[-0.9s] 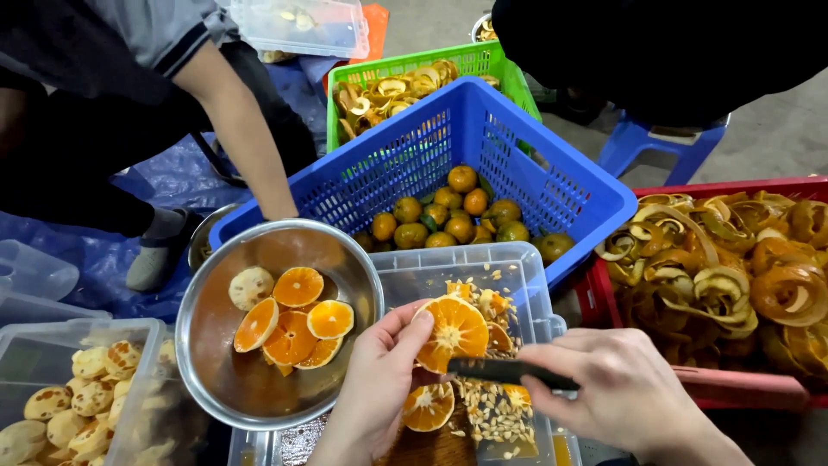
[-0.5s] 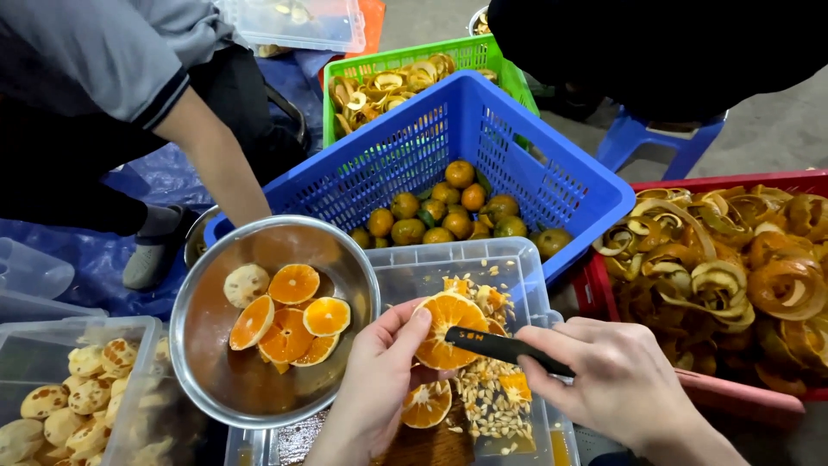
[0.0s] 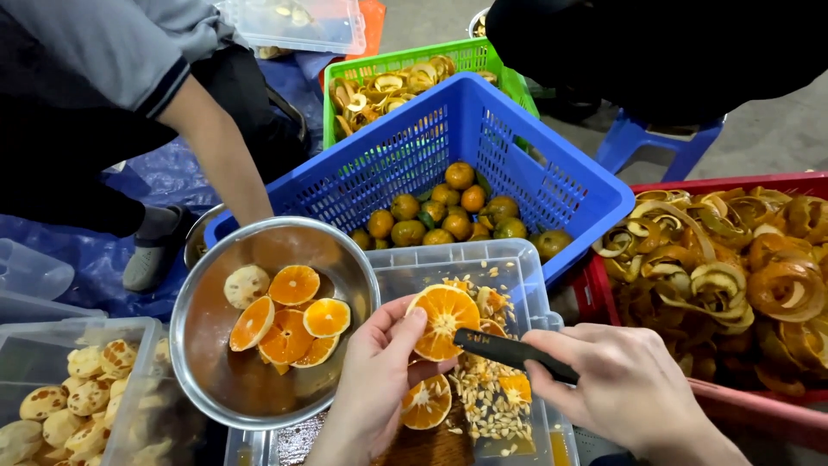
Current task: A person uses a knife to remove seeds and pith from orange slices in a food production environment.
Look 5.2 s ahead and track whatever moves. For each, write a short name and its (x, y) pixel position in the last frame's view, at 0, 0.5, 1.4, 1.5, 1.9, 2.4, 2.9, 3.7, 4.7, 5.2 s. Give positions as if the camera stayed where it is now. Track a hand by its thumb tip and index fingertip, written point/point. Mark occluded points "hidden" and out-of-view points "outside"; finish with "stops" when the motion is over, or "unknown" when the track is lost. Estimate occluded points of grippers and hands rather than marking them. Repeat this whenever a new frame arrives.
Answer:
knife with dark blade and pink handle: (530, 357) (524, 367) (533, 351) (538, 336) (537, 337) (539, 336) (539, 342) (543, 340) (546, 344) (533, 373)
orange slice: (442, 322) (449, 322) (444, 316) (445, 317) (458, 330) (457, 339) (453, 352) (456, 334) stops
left hand: (419, 310)/(432, 305) (426, 314)/(436, 311) (429, 317)/(431, 305) (441, 329)/(441, 306) (445, 333)/(457, 320) (441, 331)/(458, 329) (443, 335)/(461, 337) (445, 336)/(454, 325) (438, 331)/(453, 328) (436, 325)/(453, 329)
right hand: (537, 364)/(527, 340) (522, 380)/(502, 369) (532, 358)/(522, 339) (540, 349)/(528, 338) (540, 346)/(527, 333) (542, 341)/(530, 330) (542, 345)/(532, 326) (551, 344)/(538, 327) (549, 348)/(539, 337) (531, 368)/(523, 362)

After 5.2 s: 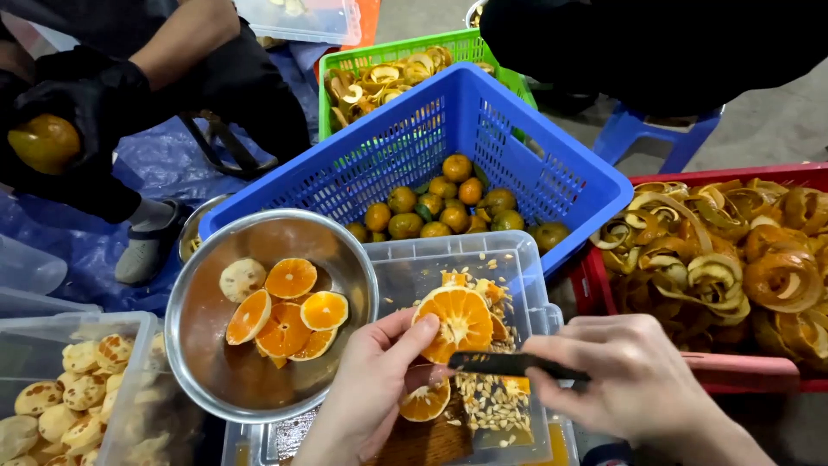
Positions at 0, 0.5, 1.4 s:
knife with dark blade and pink handle: (533, 366) (527, 367) (524, 346)
orange slice: (453, 325) (437, 308) (288, 314)
left hand: (436, 319)/(452, 323) (413, 306)/(423, 305) (270, 317)/(257, 288)
right hand: (531, 362)/(524, 355) (527, 370)/(513, 354) (526, 355)/(519, 330)

